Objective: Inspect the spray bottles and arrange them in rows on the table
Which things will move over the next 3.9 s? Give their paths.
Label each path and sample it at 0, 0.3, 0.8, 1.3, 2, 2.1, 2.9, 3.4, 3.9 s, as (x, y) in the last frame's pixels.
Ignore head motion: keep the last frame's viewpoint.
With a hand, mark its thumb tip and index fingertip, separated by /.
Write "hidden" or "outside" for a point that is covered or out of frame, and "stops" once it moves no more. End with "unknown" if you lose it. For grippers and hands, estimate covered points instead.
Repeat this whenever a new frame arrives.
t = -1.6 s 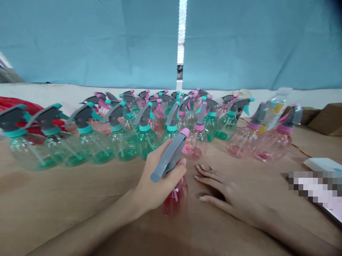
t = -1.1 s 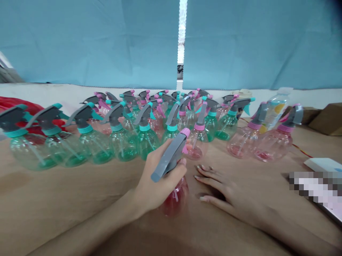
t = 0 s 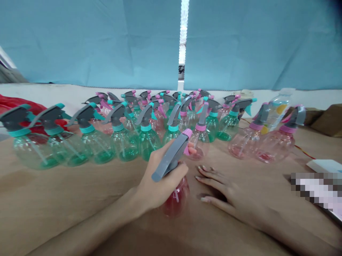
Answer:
left hand: (184, 166)/(194, 154) (182, 165)/(190, 161) (183, 165)/(186, 161) (185, 160)/(185, 157) (183, 159)/(187, 156) (183, 159)/(187, 156) (184, 167)/(186, 157) (183, 170)/(187, 159) (181, 170)/(187, 157)

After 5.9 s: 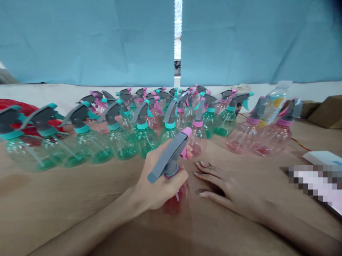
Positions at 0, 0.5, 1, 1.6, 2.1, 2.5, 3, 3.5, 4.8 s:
pink spray bottle with grey trigger head: (173, 177) (170, 173) (174, 173) (175, 173) (175, 173) (174, 176) (174, 177) (176, 175) (235, 148)
left hand: (181, 167)/(191, 157) (179, 163)/(188, 149) (184, 164)/(188, 142) (181, 164)/(187, 144) (182, 165)/(188, 146) (182, 167)/(188, 155) (182, 167)/(185, 158) (187, 164)/(188, 143) (237, 158)/(224, 140)
right hand: (203, 195)/(195, 174) (203, 195)/(196, 174) (203, 195)/(196, 174) (203, 196)/(196, 174) (204, 195)/(195, 174) (204, 195)/(195, 174) (203, 195)/(194, 174) (202, 195)/(194, 172) (232, 159)/(234, 141)

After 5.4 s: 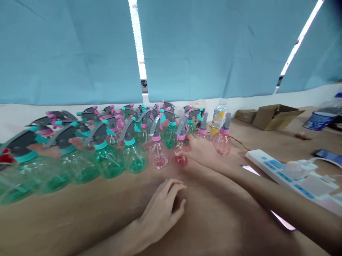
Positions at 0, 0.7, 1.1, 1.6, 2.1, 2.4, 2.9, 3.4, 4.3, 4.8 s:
pink spray bottle with grey trigger head: (201, 135) (201, 135) (201, 135) (201, 139) (207, 152) (201, 166) (149, 201) (107, 228) (105, 219) (113, 210)
left hand: (179, 201)/(187, 190) (182, 193)/(188, 185) (190, 186)/(195, 180) (193, 179)/(200, 179) (190, 184)/(197, 182) (174, 185)/(180, 184) (130, 201)/(131, 181) (115, 200)/(119, 178) (116, 199)/(117, 200) (123, 191)/(126, 184)
right hand: (178, 150)/(185, 142) (186, 149)/(190, 139) (205, 140)/(210, 137) (198, 139)/(205, 133) (204, 153)/(209, 146) (197, 171)/(199, 157) (134, 236)/(149, 191) outside/(118, 208) (159, 228)/(158, 188) (161, 219)/(159, 189)

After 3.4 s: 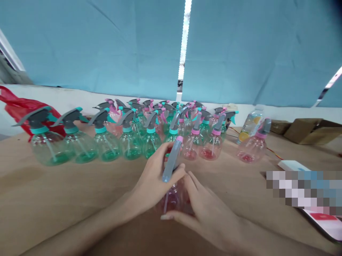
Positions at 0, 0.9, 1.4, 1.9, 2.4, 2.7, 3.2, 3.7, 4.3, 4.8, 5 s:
pink spray bottle with grey trigger head: (173, 185) (182, 171) (184, 168) (183, 168) (182, 168) (182, 168) (182, 168) stops
left hand: (183, 164)/(182, 150) (185, 164)/(186, 164) (187, 161)/(187, 156) (187, 161)/(187, 158) (187, 161)/(188, 156) (186, 160)/(188, 157) (186, 161)/(189, 155) (186, 162)/(192, 153) (183, 164)/(183, 162) (184, 162)/(187, 155) (183, 162)/(186, 156)
right hand: (164, 218)/(172, 176) (198, 203)/(193, 172) (199, 196)/(193, 174) (199, 193)/(192, 174) stops

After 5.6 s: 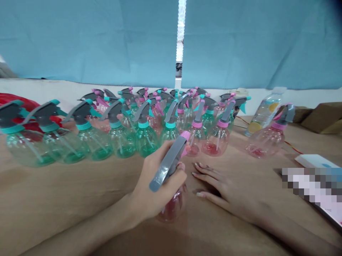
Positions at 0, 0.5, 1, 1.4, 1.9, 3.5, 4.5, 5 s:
left hand: (179, 167)/(184, 158) (180, 167)/(183, 159) (180, 168)/(184, 159) (176, 170)/(177, 165) (180, 165)/(184, 153) (181, 163)/(183, 157) unknown

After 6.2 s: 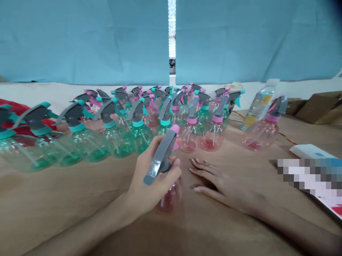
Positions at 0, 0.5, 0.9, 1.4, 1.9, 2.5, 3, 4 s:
pink spray bottle with grey trigger head: (166, 175) (167, 174) (166, 174) (165, 178) (169, 174) (194, 177) (240, 165) (242, 126)
left hand: (175, 161)/(177, 143) (175, 161)/(177, 145) (174, 163)/(176, 146) (172, 167)/(170, 163) (176, 160)/(179, 141) (205, 156)/(201, 138) (274, 148)/(255, 132) (223, 168)/(226, 164)
right hand: (197, 191)/(191, 170) (197, 190)/(190, 170) (198, 191)/(191, 170) (198, 191)/(190, 170) (197, 191)/(189, 168) (205, 223)/(196, 170) (238, 190)/(235, 153) (245, 130)/(244, 125)

